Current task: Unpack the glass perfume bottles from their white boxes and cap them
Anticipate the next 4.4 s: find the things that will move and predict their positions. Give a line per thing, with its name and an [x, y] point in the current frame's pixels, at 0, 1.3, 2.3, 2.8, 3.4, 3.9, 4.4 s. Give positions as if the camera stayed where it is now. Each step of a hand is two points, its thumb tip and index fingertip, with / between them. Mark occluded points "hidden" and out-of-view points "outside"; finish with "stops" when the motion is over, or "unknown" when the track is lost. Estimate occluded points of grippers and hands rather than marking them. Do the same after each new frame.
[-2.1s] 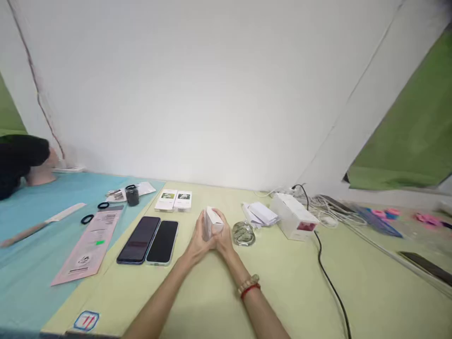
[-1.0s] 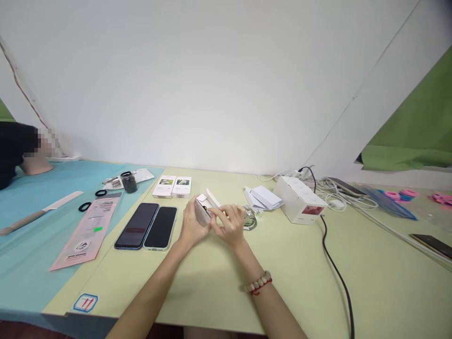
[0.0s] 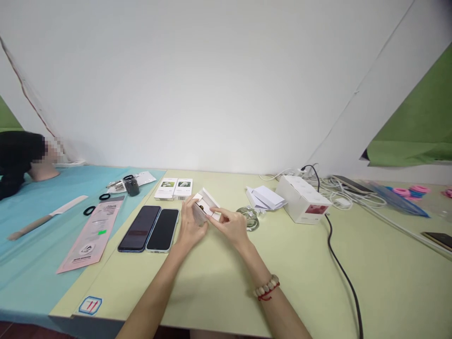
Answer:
pink glass perfume bottle: hidden hidden [210, 211] [210, 211] [210, 212] [210, 213] [218, 216]
left hand: [205, 218]/[198, 200] [206, 218]/[202, 204] [211, 224]/[207, 211] [212, 225]/[210, 212] [210, 224]/[210, 207] [212, 219]/[203, 200] [210, 222]/[211, 202]
right hand: [210, 216]/[212, 211] [209, 219]/[204, 209] [219, 209]/[217, 205] [219, 210]/[212, 207] [216, 217]/[213, 207] [213, 219]/[206, 207] [219, 221]/[215, 214]

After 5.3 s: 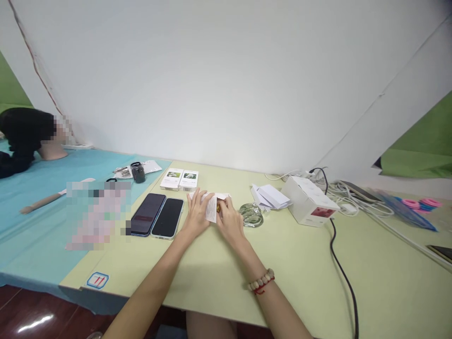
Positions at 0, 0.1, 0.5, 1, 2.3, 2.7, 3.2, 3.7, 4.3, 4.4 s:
white perfume box with red picture: [209, 206] [209, 206] [207, 204] [204, 197] stops
pink glass perfume bottle: [220, 208] [219, 208] [218, 205] [225, 207] [215, 212] [219, 216] [216, 215] [212, 217] [236, 229] [244, 232]
gold bottle cap: hidden hidden [224, 203] [238, 198] [222, 200] [233, 195] [291, 203] [280, 211] [271, 215] [272, 215]
left hand: [207, 213]/[214, 195] [206, 213]/[213, 195] [199, 212]/[209, 193] [202, 208]/[205, 188] [220, 217]/[220, 205] [223, 222]/[222, 211] [222, 219]/[218, 212] [209, 218]/[211, 211] [229, 233]/[240, 222] [232, 234]/[243, 224]
right hand: [218, 212]/[216, 205] [219, 211]/[218, 204] [221, 204]/[222, 200] [237, 199]/[234, 195] [222, 205]/[218, 195] [234, 198]/[233, 187] [288, 199]/[296, 196] [274, 212]/[276, 207] [276, 209]/[278, 203] [279, 208]/[280, 203]

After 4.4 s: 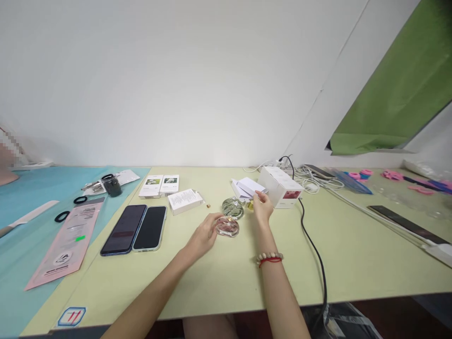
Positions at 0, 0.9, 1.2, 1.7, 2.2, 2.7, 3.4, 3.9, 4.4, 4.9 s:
pink glass perfume bottle: [227, 226] [239, 223] [238, 223] [236, 219] stops
gold spray pump with thin tube: [208, 205] [208, 205] [208, 205] [208, 205] [208, 205] [208, 205] [205, 207] [202, 206] [199, 210] [195, 203]
left hand: [216, 230]/[225, 218] [230, 243]/[240, 231] [232, 245]/[242, 232] [229, 244]/[238, 229] [231, 245]/[235, 228] [227, 243]/[233, 225] [197, 212]/[200, 213] [195, 211]/[198, 212] [194, 211]/[198, 212] [184, 205]/[190, 206]
right hand: [256, 197]/[256, 193] [257, 195]/[257, 191] [258, 195]/[257, 191] [257, 195]/[256, 190] [253, 192]/[252, 189] [249, 190]/[244, 188] [208, 215]/[204, 213] [203, 216]/[201, 205] [198, 217]/[197, 217] [198, 209]/[195, 203]

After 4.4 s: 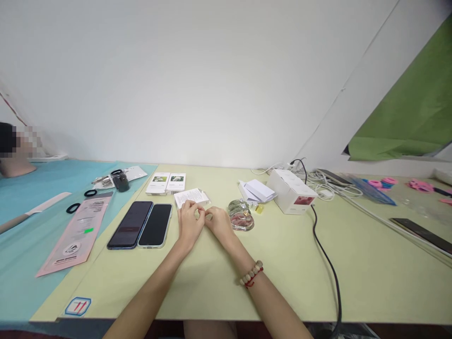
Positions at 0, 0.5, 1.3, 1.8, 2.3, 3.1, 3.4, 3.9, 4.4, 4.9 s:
white perfume box with red picture: [190, 197] [190, 197] [192, 198] [199, 203] [200, 203] [197, 205] [184, 203] [185, 212] [177, 207] [169, 201]
gold spray pump with thin tube: [206, 211] [202, 203] [258, 198] hidden hidden hidden hidden hidden hidden hidden
left hand: [200, 211]/[204, 213] [191, 205]/[196, 206] [199, 215]/[198, 202] [201, 215]/[194, 201] [199, 217]/[193, 202] [182, 203]/[195, 203] [169, 200]/[181, 198] [174, 196]/[189, 195] unknown
right hand: [204, 217]/[203, 218] [204, 209]/[201, 203] [257, 197]/[258, 193] [255, 220]/[256, 217] [252, 215]/[252, 210] [239, 202]/[237, 198] [205, 224]/[201, 210] [194, 223]/[191, 214] [198, 218]/[194, 216] [212, 215]/[208, 215]

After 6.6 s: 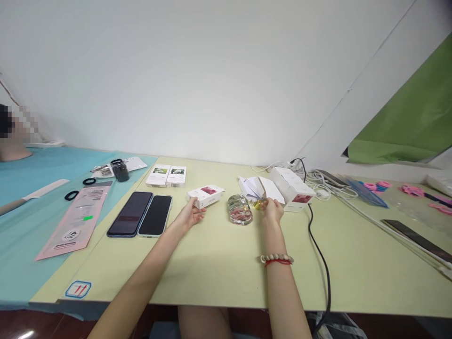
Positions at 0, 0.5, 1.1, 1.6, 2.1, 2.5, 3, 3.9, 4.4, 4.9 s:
white perfume box with red picture: [206, 196] [197, 185] [196, 182] [197, 181] stops
white cardboard insert: [270, 190] [271, 190] [274, 191] [255, 188] [251, 183] [268, 185] stops
white perfume box with red picture: [299, 199] [299, 199] [299, 199] [299, 199] [299, 199] [299, 199] [299, 199] [298, 199] [304, 207] [326, 199]
left hand: [199, 198]/[203, 203] [207, 198]/[206, 197] [200, 208]/[202, 201] [204, 211]/[205, 198] [204, 202]/[204, 192] [204, 200]/[203, 188] [200, 197]/[198, 183] [221, 223]/[228, 211] [221, 221]/[228, 212] [228, 225]/[228, 204]
right hand: [267, 199]/[272, 201] [269, 199]/[268, 199] [275, 199]/[274, 200] [268, 197]/[270, 195] [261, 194]/[262, 190] [264, 194]/[267, 192] unknown

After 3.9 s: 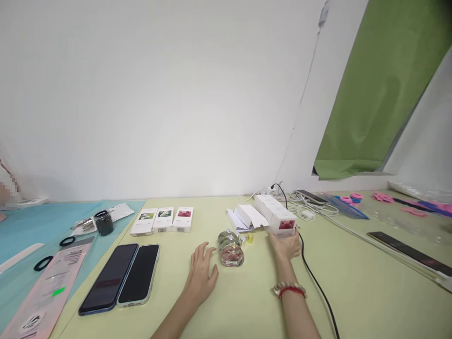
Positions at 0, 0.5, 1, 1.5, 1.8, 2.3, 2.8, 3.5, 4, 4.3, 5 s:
white perfume box with red picture: [284, 224] [292, 233] [298, 224] [210, 244] [211, 241] [206, 246] [202, 244] [198, 246] [197, 245] [199, 243] [201, 245]
left hand: [212, 267]/[217, 252] [211, 266]/[217, 253] [217, 269]/[215, 244] [213, 259]/[203, 235] [206, 252]/[193, 232] [208, 256]/[204, 238] [194, 252]/[198, 234] [194, 252]/[198, 235] [193, 251]/[197, 234] [195, 250]/[197, 234] [207, 255]/[201, 232]
right hand: [270, 230]/[297, 230] [272, 234]/[303, 242] [269, 222]/[311, 229] [201, 262]/[216, 231] [201, 256]/[219, 226] [200, 262]/[213, 227] [200, 259]/[210, 226] [202, 256]/[202, 232] [202, 253]/[205, 232] [201, 253]/[211, 230] [207, 255]/[213, 227]

